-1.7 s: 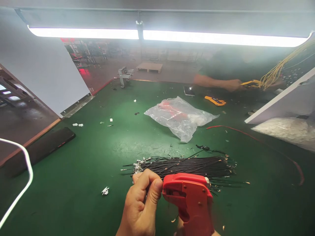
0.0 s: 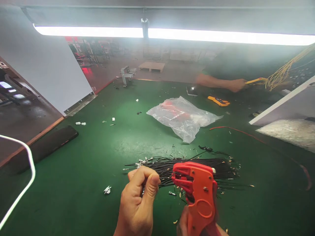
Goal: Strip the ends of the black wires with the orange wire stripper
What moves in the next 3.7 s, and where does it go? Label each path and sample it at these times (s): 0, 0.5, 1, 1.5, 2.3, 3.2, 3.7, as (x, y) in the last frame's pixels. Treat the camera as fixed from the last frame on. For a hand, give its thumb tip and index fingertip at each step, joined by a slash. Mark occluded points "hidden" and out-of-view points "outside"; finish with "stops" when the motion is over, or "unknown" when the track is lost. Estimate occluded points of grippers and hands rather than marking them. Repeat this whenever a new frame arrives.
orange wire stripper: hidden (214, 186) (178, 220) (195, 209) stops
black wire: (160, 180) (165, 181) (176, 192) (189, 201) (190, 205) (192, 208) hidden
left hand: (154, 174)/(155, 194) (154, 184)/(163, 191) (164, 187)/(174, 192) (177, 200)/(187, 206) (181, 207)/(187, 220) (188, 212)/(187, 220) (181, 203)/(185, 206)

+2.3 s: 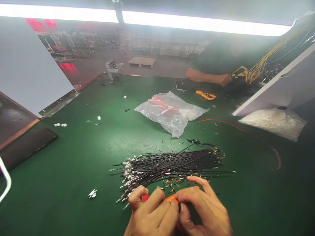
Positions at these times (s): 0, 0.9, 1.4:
left hand: (167, 202)/(174, 214) (172, 207)/(173, 215) (167, 198)/(171, 201)
right hand: (185, 203)/(178, 205) (184, 200)/(178, 205) (188, 180)/(186, 180)

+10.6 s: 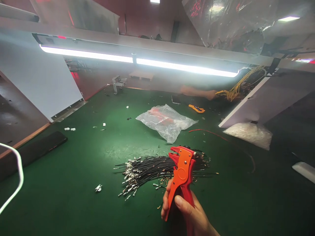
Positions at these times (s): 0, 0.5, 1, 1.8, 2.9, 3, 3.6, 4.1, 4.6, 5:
orange wire stripper: (182, 180) (180, 180) (182, 179) (185, 177) (180, 176) (179, 176) (192, 170) (188, 173) (191, 175) (191, 176)
black wire: hidden hidden hidden hidden (137, 142) (138, 143) (128, 150) (129, 155) (132, 172) (130, 178)
right hand: (178, 196)/(167, 191) (177, 196)/(167, 191) (179, 197)/(169, 190) (181, 193)/(169, 187) (183, 190)/(164, 186) (181, 188)/(162, 187) (191, 182)/(177, 177) (192, 188)/(169, 177) (193, 191)/(169, 175) (192, 198)/(170, 172)

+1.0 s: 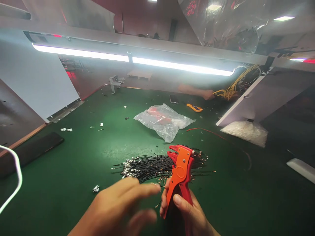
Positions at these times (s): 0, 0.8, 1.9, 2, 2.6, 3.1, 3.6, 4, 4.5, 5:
orange wire stripper: (180, 178) (182, 176) (177, 175) (176, 175) (189, 169) (185, 172) (188, 173) (188, 175) (187, 173) (202, 170)
black wire: hidden hidden (134, 142) (135, 143) (125, 150) (126, 155) (129, 172) (127, 179) (130, 189) hidden
left hand: (136, 191)/(144, 179) (135, 168)/(140, 174) (160, 167)/(155, 175) (160, 167)/(155, 174) (143, 155)/(141, 162) (153, 163)/(156, 164) (160, 170)/(160, 180) (152, 166)/(154, 174) (157, 173)/(158, 182) (168, 192)/(160, 203)
right hand: (176, 196)/(166, 189) (178, 192)/(167, 186) (180, 189)/(162, 186) (178, 187)/(159, 186) (188, 181)/(174, 176) (189, 187)/(167, 176) (190, 189)/(167, 175) (189, 196)/(168, 172) (187, 193)/(172, 181) (196, 187)/(184, 177)

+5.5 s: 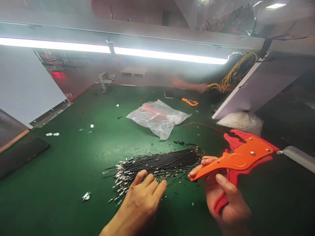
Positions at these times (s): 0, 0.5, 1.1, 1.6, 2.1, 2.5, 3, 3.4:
orange wire stripper: (237, 161) (185, 181) (177, 184) (181, 191) (177, 192) (176, 193) (176, 197) (175, 193)
black wire: hidden (125, 147) (123, 154) (104, 155) (108, 161) stops
left hand: (155, 186)/(166, 185) (141, 159)/(140, 168) (155, 169)/(157, 171) (130, 160)/(130, 162) (134, 161)/(136, 163) (136, 162)/(137, 167) (136, 162)/(136, 171) (134, 164)/(136, 171)
right hand: (217, 174)/(210, 163) (185, 216)/(165, 191) (181, 218)/(161, 200) outside/(163, 215) (186, 228)/(159, 219) (174, 209)/(161, 223) outside/(166, 226) outside/(168, 224)

